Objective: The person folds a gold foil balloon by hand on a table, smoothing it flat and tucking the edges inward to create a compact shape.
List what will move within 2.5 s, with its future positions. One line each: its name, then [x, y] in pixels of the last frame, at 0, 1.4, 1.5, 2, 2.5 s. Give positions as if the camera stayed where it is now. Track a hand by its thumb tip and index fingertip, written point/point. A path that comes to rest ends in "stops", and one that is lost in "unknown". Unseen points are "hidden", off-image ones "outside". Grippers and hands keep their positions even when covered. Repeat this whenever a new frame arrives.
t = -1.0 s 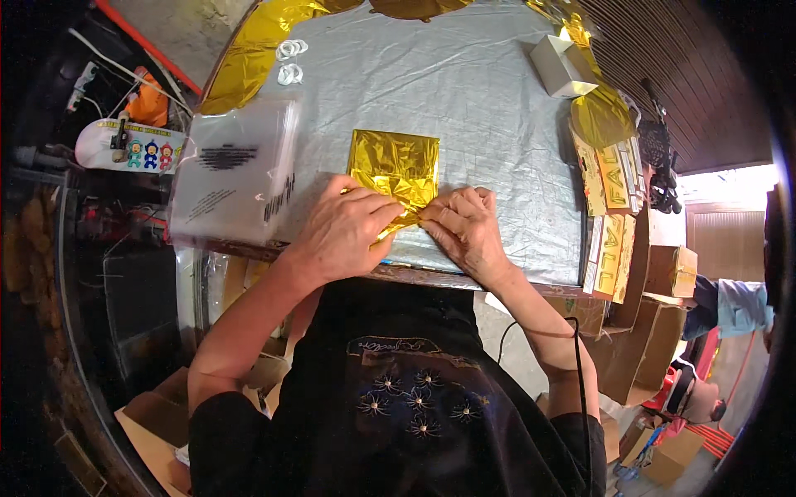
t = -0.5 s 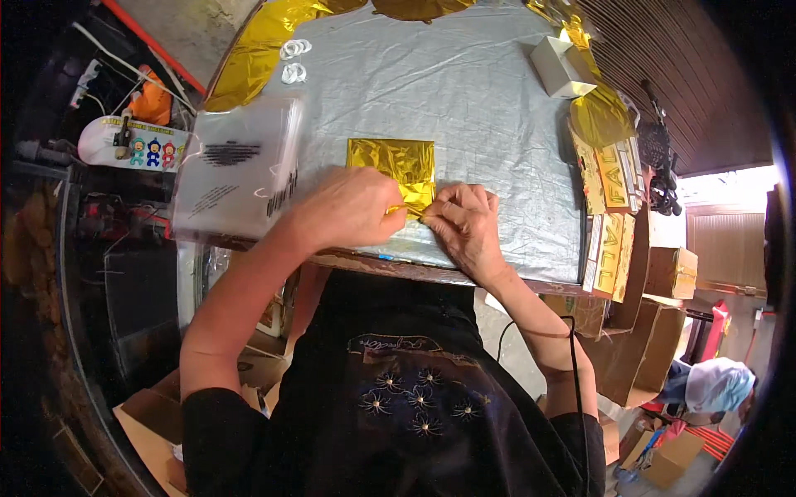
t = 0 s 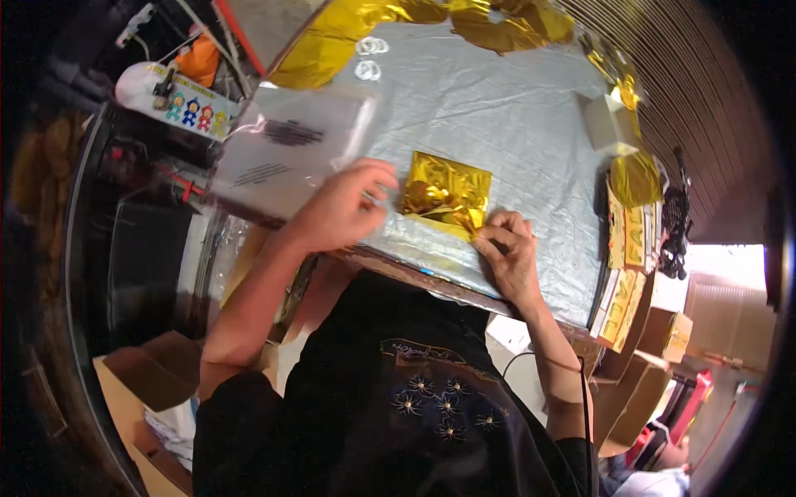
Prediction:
gold foil balloon: [445, 195] [436, 217] [435, 217] [439, 207] [442, 208]
left hand: [386, 208]/[395, 186] [385, 242]/[396, 222] [386, 245]/[394, 222] [419, 244]/[408, 184] [442, 216]/[419, 205]
right hand: [475, 245]/[479, 238] [471, 268]/[467, 254] [469, 265]/[467, 254] [470, 251]/[464, 254] [468, 248]/[468, 260]

